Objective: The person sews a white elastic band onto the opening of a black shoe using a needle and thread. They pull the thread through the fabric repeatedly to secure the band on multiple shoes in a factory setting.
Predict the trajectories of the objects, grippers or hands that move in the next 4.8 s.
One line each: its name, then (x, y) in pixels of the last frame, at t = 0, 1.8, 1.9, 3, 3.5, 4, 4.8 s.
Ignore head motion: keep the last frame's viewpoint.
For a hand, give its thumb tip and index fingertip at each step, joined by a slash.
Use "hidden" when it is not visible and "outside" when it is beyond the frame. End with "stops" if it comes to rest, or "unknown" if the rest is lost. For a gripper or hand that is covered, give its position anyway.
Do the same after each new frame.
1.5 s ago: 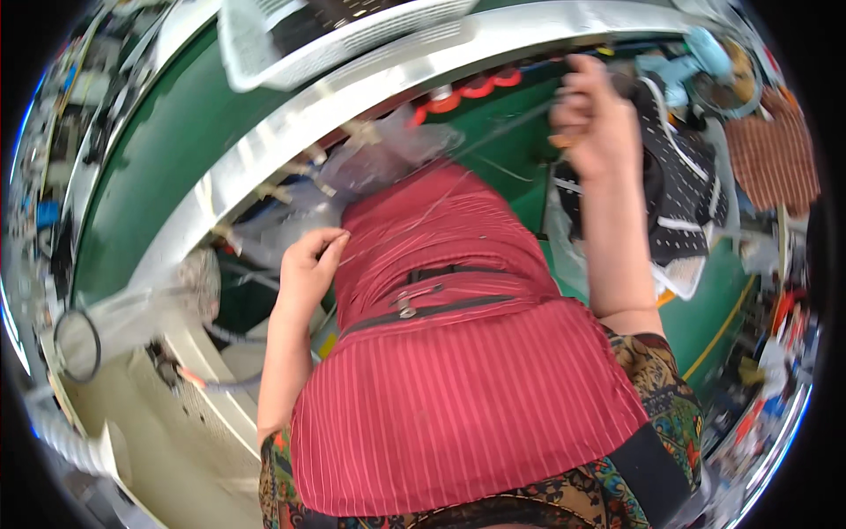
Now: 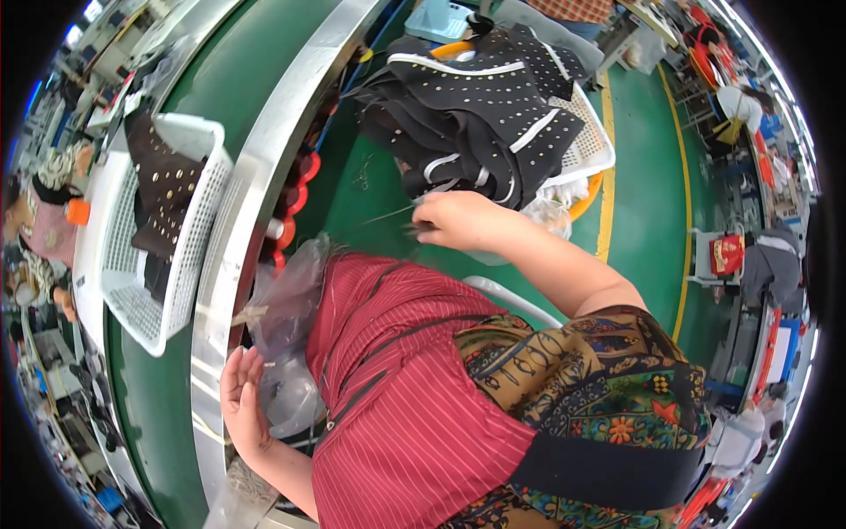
black studded boot upper: (496, 90) outside (583, 0) (222, 316) (218, 303) (223, 307) (204, 330)
thread snips with orange handle: (420, 227) hidden hidden (208, 221) (197, 198) (226, 162) (379, 265)
long thin black tape strip: (370, 288) (370, 288) (370, 288) (370, 288) (370, 288) (370, 288) (365, 320)
left hand: (253, 385)/(239, 350) (234, 355)/(224, 343) (232, 345)/(223, 331) (220, 394)/(225, 379) (217, 381)/(218, 366) (204, 382)/(210, 370) (153, 395)/(142, 395)
right hand: (420, 237)/(422, 224) outside outside (214, 233)/(215, 219) (201, 210)/(206, 195) (221, 181)/(223, 165) (385, 281)/(381, 269)

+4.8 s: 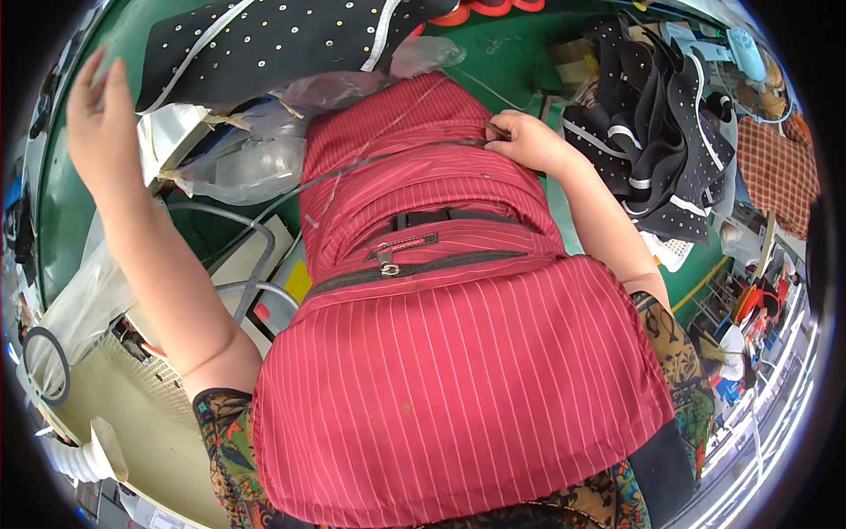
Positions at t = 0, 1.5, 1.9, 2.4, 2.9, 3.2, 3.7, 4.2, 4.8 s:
black studded boot upper: (278, 46) (278, 46) (278, 46) (278, 46) (278, 46) (281, 26) (313, 35) (313, 40) (280, 63)
thread snips with orange handle: (497, 131) (604, 28) (579, 3) (441, 31) (417, 13) outside (467, 57) outside (242, 5)
long thin black tape strip: (397, 149) (412, 75) (409, 80) (405, 25) (404, 24) outside (386, 66) (404, 210) (285, 40)
left hand: (120, 59)/(105, 56) (362, 158)/(375, 169) (359, 163)/(372, 169) (333, 99)/(317, 48) (263, 40)/(251, 14) (225, 48)/(213, 18) (251, 67)/(251, 34) (266, 80)/(257, 43) (234, 82)/(226, 67)
right hand: (489, 148)/(494, 135) (566, 13)/outside outside (375, 62)/(375, 53) (359, 44)/(361, 50) outside (453, 71)/(459, 65) outside (230, 34)/(244, 32)

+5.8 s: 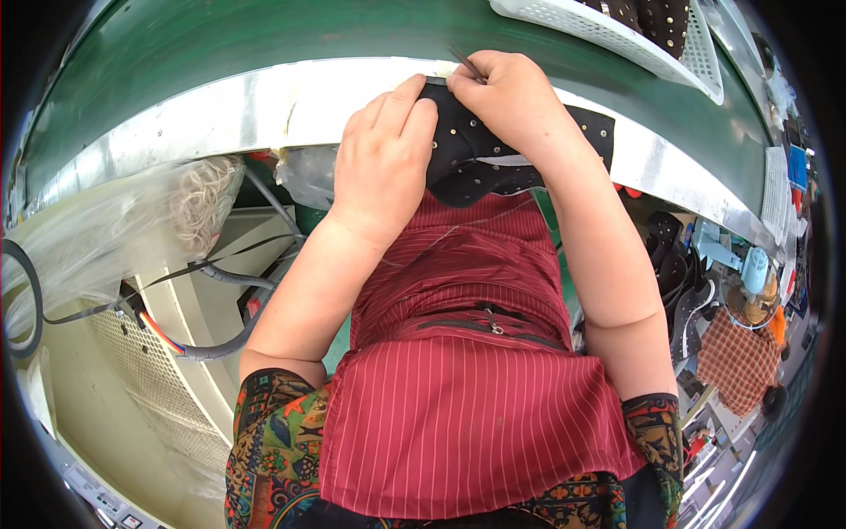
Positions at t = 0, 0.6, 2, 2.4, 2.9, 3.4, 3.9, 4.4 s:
black studded boot upper: (465, 143) (485, 141) (514, 145) (504, 147) (508, 148) (541, 160) (547, 171) (554, 156)
thread snips with orange handle: (472, 69) (533, 76) (591, 95) (571, 98) (557, 96) (561, 96) (583, 125) (625, 126)
long thin black tape strip: (435, 81) (470, 86) (523, 98) (511, 104) (519, 105) (536, 107) (545, 118) (564, 116)
left hand: (424, 125)/(428, 106) (425, 130)/(438, 89) (455, 135)/(481, 88) (450, 153)/(462, 102) (457, 151)/(503, 105) (521, 143)/(532, 114) (518, 156)/(531, 131) (518, 155)/(530, 134)
right hand: (460, 75)/(466, 80) (507, 85)/(514, 91) (561, 100)/(558, 106) (549, 106)/(557, 111) (546, 103)/(554, 106) (549, 101)/(555, 105) (562, 140)/(554, 115) (599, 127)/(596, 129)

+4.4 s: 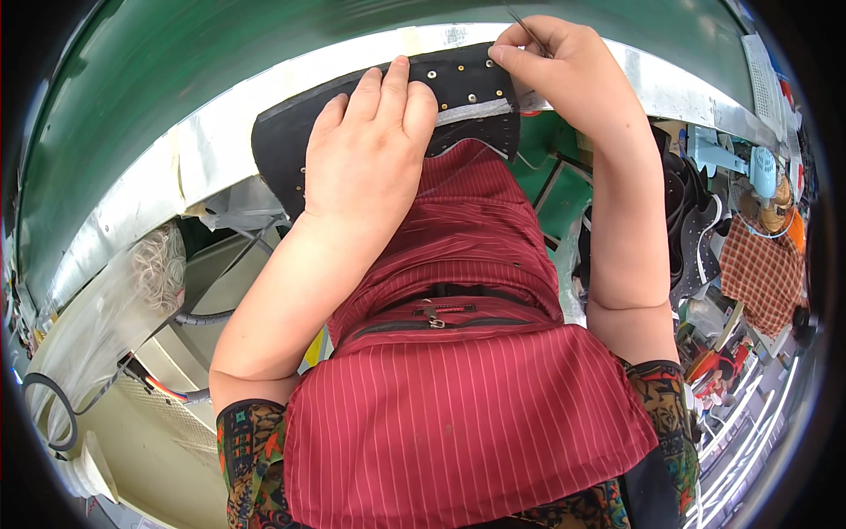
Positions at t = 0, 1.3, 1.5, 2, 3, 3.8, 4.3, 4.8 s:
black studded boot upper: (449, 106) (477, 108) (481, 125) (460, 245) (255, 303) (521, 229) (471, 257) (398, 270)
thread snips with orange handle: (534, 37) (530, 44) (547, 58) (603, 167) (551, 353) (631, 272) (621, 267) (571, 245)
long thin black tape strip: (447, 54) (475, 56) (480, 74) (497, 168) (452, 414) (612, 232) (550, 175) (399, 223)
left hand: (408, 121)/(410, 93) (464, 70)/(460, 41) (474, 96)/(472, 83) (462, 193)/(459, 161) unknown
right hand: (496, 51)/(501, 53) (494, 54)/(501, 58) (501, 69)/(511, 68) (527, 199)/(531, 169) (523, 371)/(523, 359) (613, 277)/(607, 259) (589, 253)/(580, 216) (472, 295)/(454, 260)

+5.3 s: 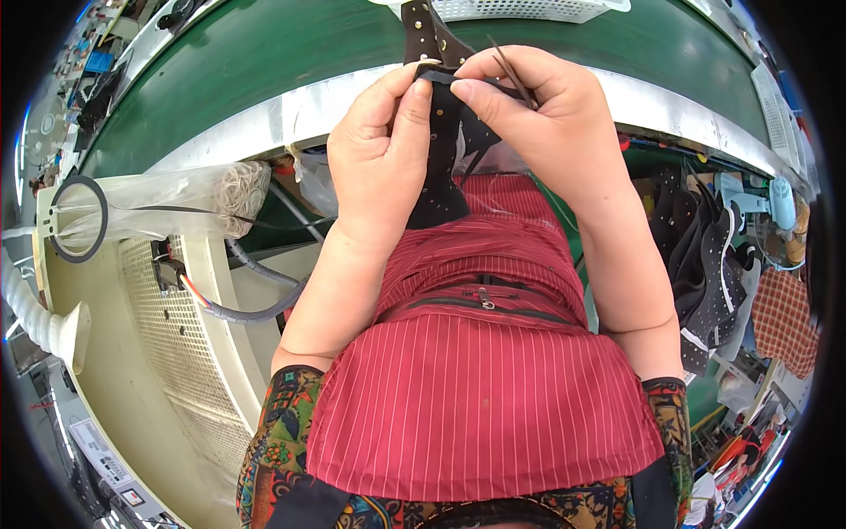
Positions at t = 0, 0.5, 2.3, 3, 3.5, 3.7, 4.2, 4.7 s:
black studded boot upper: (446, 130) (448, 124) (441, 121) (428, 147) (440, 170) (440, 167) (435, 147) (438, 146)
thread snips with orange handle: (517, 79) (509, 74) (519, 68) (476, 94) (474, 117) (484, 112) (497, 84) (480, 95)
long thin black tape strip: (439, 75) (437, 73) (432, 73) (430, 103) (423, 131) (431, 120) (427, 100) (427, 106)
left hand: (424, 88)/(427, 65) (425, 87)/(428, 67) (389, 78)/(404, 87) (405, 112)/(385, 79) (423, 147)/(431, 136) (419, 134)/(431, 120) (399, 117)/(419, 93) (395, 135)/(417, 110)
right hand: (466, 94)/(467, 82) (461, 78)/(468, 81) (476, 74)/(494, 73) (449, 103)/(468, 103) (448, 132)/(467, 136) (455, 126)/(456, 112) (463, 102)/(467, 84) (449, 99)/(444, 73)

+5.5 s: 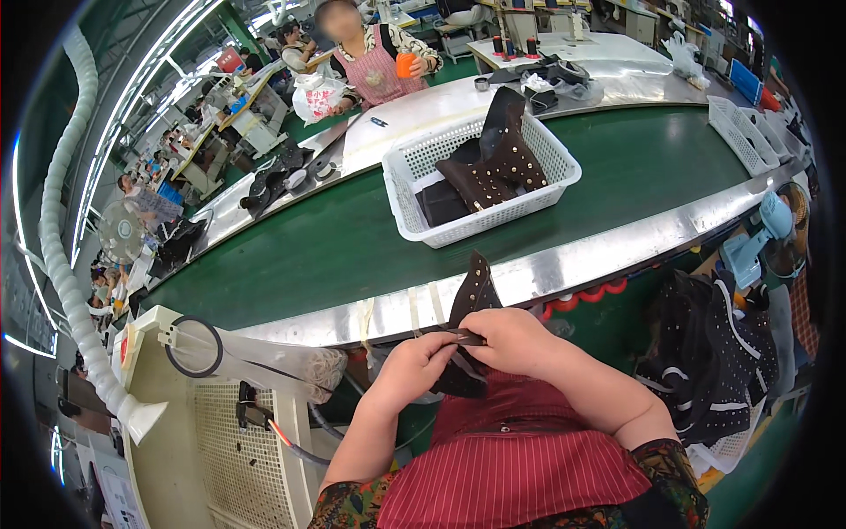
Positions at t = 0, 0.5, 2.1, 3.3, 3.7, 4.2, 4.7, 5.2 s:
black studded boot upper: (469, 311) (435, 316) (490, 323) (494, 330) (513, 325) (532, 318) (523, 317) (524, 319)
thread snips with orange handle: (468, 337) (499, 342) hidden (619, 172) (648, 160) (626, 166) (584, 164) (563, 111)
long thin black tape strip: (441, 322) (433, 327) (542, 282) (543, 300) (545, 299) (547, 296) (549, 294) (559, 301)
left hand: (452, 349)/(458, 338) (384, 321)/(384, 310) (438, 314)/(446, 310) (445, 337)/(452, 330) (483, 348)/(494, 340) (511, 325)/(523, 321) (495, 305)/(506, 301) (496, 312)/(505, 306)
right hand: (467, 345)/(466, 331) (488, 353)/(491, 343) (552, 217)/(552, 192) (681, 215)/(730, 201) (716, 187)/(747, 180) (683, 158)/(711, 144) (635, 159)/(662, 132) (532, 141)/(538, 98)

